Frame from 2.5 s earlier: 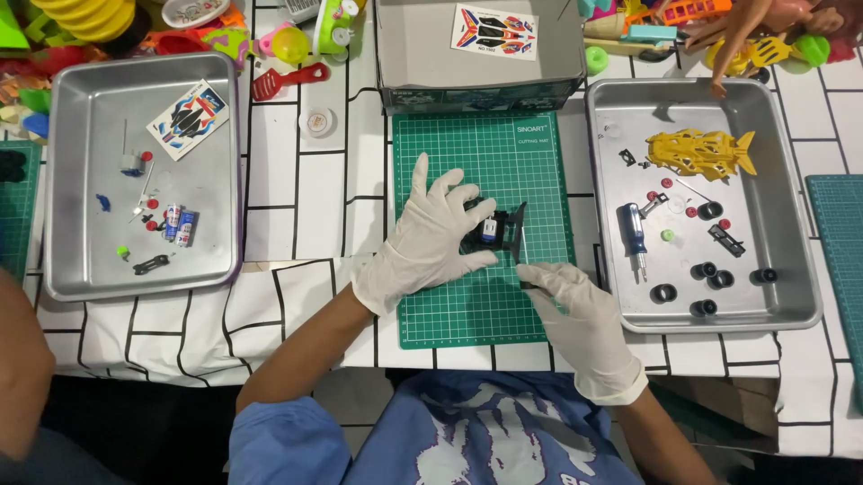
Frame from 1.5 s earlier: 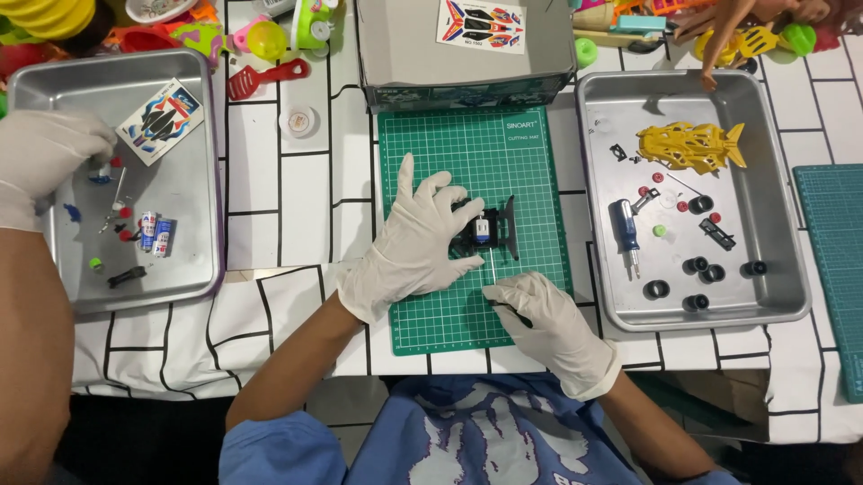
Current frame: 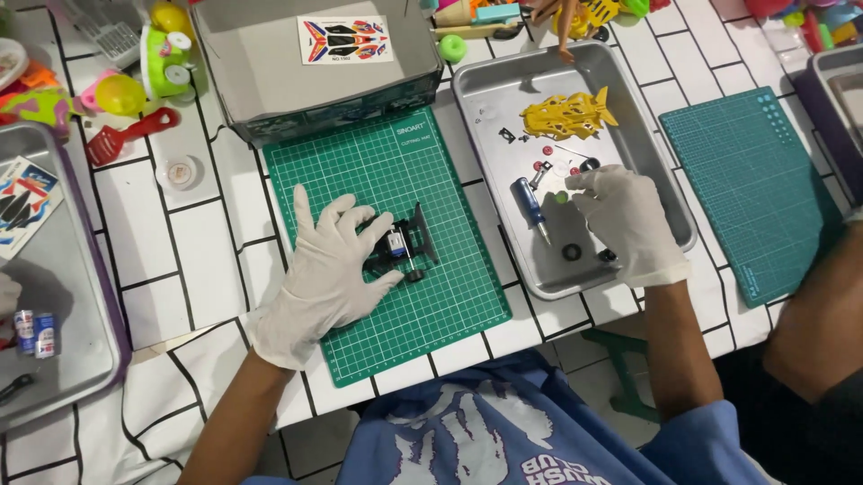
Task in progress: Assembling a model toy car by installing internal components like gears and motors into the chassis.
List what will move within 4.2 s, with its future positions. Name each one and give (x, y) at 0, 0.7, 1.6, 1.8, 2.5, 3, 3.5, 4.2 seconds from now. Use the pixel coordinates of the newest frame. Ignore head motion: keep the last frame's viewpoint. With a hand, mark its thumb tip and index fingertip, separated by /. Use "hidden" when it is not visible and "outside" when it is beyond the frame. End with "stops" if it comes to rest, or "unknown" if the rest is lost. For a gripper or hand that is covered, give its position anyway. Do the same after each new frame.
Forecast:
left hand: (400, 278)/(389, 219) (423, 291)/(397, 257) (418, 283)/(401, 272) (421, 285)/(402, 273) (420, 290)/(408, 276) (396, 235)/(392, 234) (398, 224)/(403, 225) (404, 224)/(402, 227)
right hand: (575, 195)/(568, 176) (476, 212)/(465, 191) (407, 224)/(411, 223) (398, 221)/(405, 219) (402, 224)/(406, 214) (427, 275)/(424, 255) (420, 290)/(412, 266) (420, 287)/(417, 272)

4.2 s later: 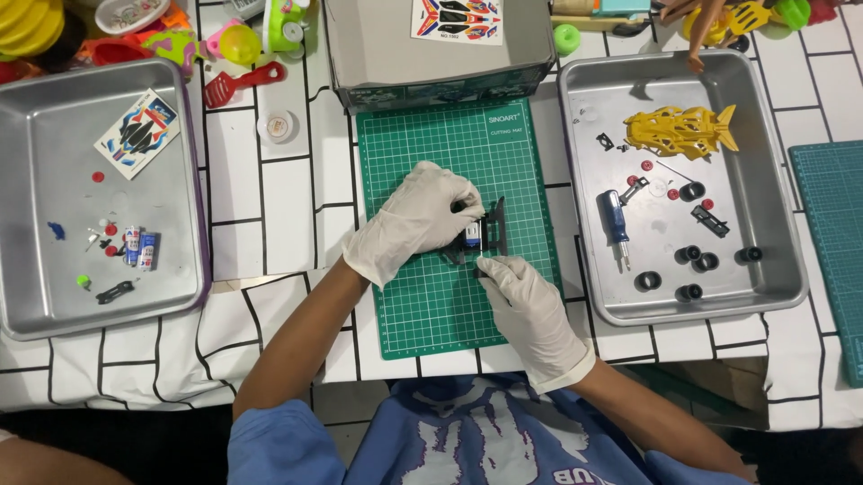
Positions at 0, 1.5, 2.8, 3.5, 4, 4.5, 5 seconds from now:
black toy car chassis with motor: (464, 238) (465, 231) (478, 243) (476, 235) (481, 233) (479, 234) (467, 244)
metal axle with black wheel: (481, 269) (488, 268) (495, 268) (489, 258) (496, 256) (495, 255) hidden
black rubber tire: (649, 280) (649, 280) (649, 280) (651, 281) (724, 191) (626, 205) (510, 221)
black wheel hub: (688, 253) (688, 253) (688, 253) (688, 253) (688, 253) (694, 255) (507, 219)
left hand: (480, 216)/(477, 219) (486, 254)/(472, 221) (481, 274)/(482, 216) (476, 268)/(492, 205) (498, 273)/(502, 189) (500, 267)/(501, 198) (506, 246)/(502, 206)
right hand: (481, 283)/(482, 267) (488, 281)/(487, 263) (490, 269)/(505, 267) (633, 289)/(636, 261) (707, 209)/(707, 183) (684, 262)/(681, 237) (492, 232)/(506, 190)

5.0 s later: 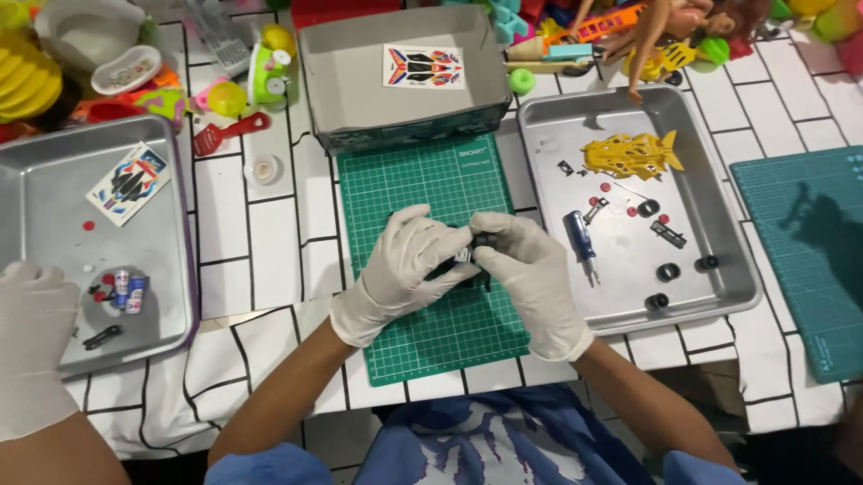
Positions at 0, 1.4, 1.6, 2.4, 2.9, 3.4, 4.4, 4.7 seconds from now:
black rubber tire: (481, 241) (454, 225) (458, 227) (459, 231) (456, 237) (451, 230) (492, 204) (502, 202)
black wheel hub: (481, 241) (452, 227) (457, 228) (458, 232) (456, 238) (452, 231) (494, 205) (504, 203)
left hand: (482, 266)/(474, 228) (459, 233)/(445, 197) (465, 228)/(456, 204) (463, 236)/(450, 214) (459, 246)/(452, 224) (461, 235)/(450, 214) (478, 283)/(451, 223) (479, 272)/(468, 215)
right hand: (466, 253)/(477, 214) (458, 237)/(468, 210) (462, 235)/(470, 209) (457, 241)/(465, 211) (450, 246)/(460, 217) (453, 244)/(461, 208) (493, 215)/(501, 191) (491, 213)/(506, 187)

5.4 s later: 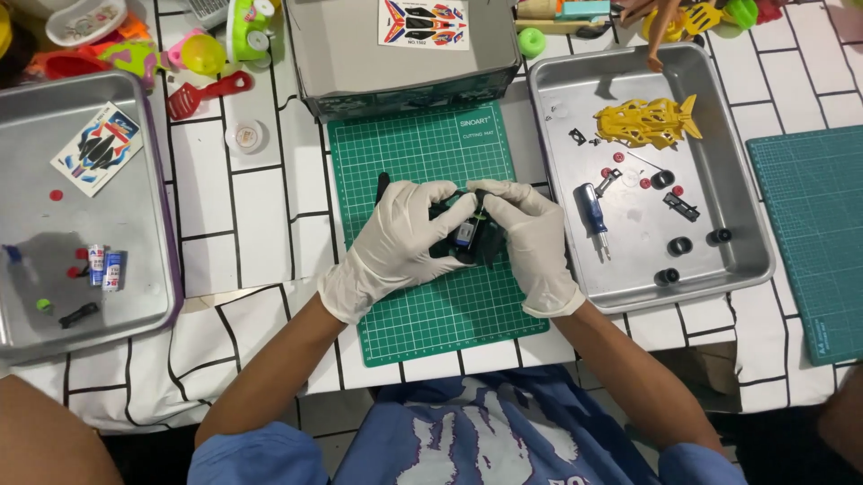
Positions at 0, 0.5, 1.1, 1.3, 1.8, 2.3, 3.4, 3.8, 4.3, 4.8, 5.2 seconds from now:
black toy car chassis with motor: (457, 234) (456, 230) (455, 234) (454, 230) (455, 229) (456, 229) (450, 214) (444, 219) stops
small green gear: (480, 216) (479, 213) (479, 213) (479, 214) (480, 212) (481, 209) (467, 200) (464, 207) stops
left hand: (482, 252)/(481, 192) (485, 253)/(481, 186) (480, 252)/(479, 184) (481, 249)/(478, 181) (482, 256)/(478, 184) (485, 258)/(481, 181) (462, 244)/(455, 156) (456, 252)/(439, 177) (437, 246)/(444, 179) (435, 244)/(443, 174) (437, 254)/(443, 171)
right hand: (479, 195)/(481, 180) (488, 195)/(486, 175) (486, 198)/(486, 183) (485, 199)/(484, 183) (483, 198)/(482, 182) (487, 195)/(486, 181) (445, 248)/(474, 162) (445, 255)/(468, 170) (435, 249)/(469, 188) (442, 251)/(461, 198) (442, 255)/(470, 181)

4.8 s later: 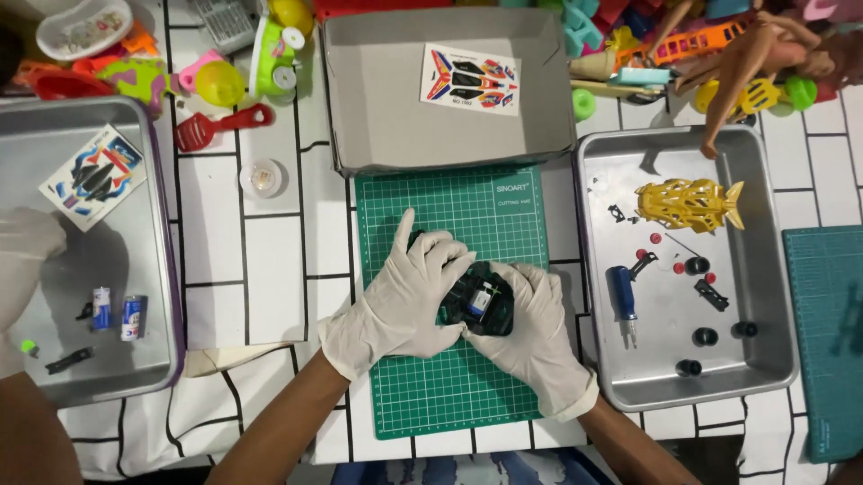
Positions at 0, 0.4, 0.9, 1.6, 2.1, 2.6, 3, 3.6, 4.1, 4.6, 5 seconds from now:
black toy car chassis with motor: (471, 296) (469, 302) (452, 291) (451, 292) (454, 294) (439, 294) (433, 288) stops
left hand: (460, 326)/(476, 256) (460, 336)/(478, 258) (354, 263)/(424, 223) (422, 286)/(434, 239) (425, 285)/(432, 235) (421, 286)/(426, 237) (425, 284)/(429, 238) (425, 285)/(432, 239) (421, 272)/(430, 240) (424, 284)/(430, 241) (423, 283)/(429, 242)
right hand: (464, 328)/(490, 277) (464, 332)/(501, 261) (467, 334)/(505, 255) (468, 328)/(504, 253) (465, 335)/(508, 256) (430, 342)/(441, 277) (425, 330)/(432, 276) stops

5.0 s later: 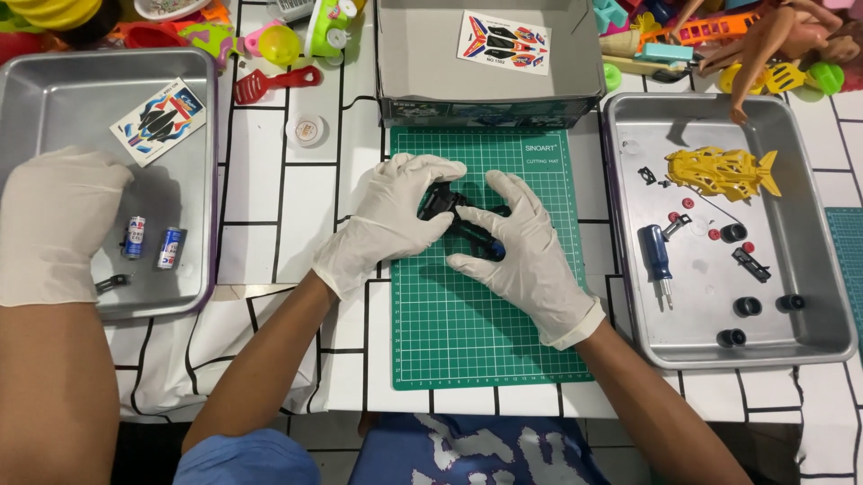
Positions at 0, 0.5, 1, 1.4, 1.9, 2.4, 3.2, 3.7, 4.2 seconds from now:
black toy car chassis with motor: (460, 222) (463, 221) (475, 230) (476, 229) (477, 231) (478, 231) (480, 223) stops
black rubber tire: (747, 306) (747, 306) (747, 306) (754, 305) hidden hidden (535, 247) (513, 243) (512, 243)
black wheel hub: (789, 303) (789, 303) (789, 303) (795, 302) (803, 300) (789, 298) (540, 249) (515, 242) (517, 241)
left hand: (451, 220)/(459, 180) (453, 214)/(460, 179) (457, 219)/(462, 176) (451, 214)/(464, 174) (450, 211)/(465, 173) (449, 206)/(463, 170) (535, 246)/(539, 228) (521, 234)/(513, 230) (511, 232)/(513, 225)
right hand: (449, 265)/(457, 208) (449, 266)/(462, 199) (570, 288)/(618, 206) (779, 307)/(776, 286) (808, 313)/(788, 289) (793, 311)/(768, 291) (536, 264)/(534, 219) (515, 255)/(526, 218) (519, 253)/(532, 221)

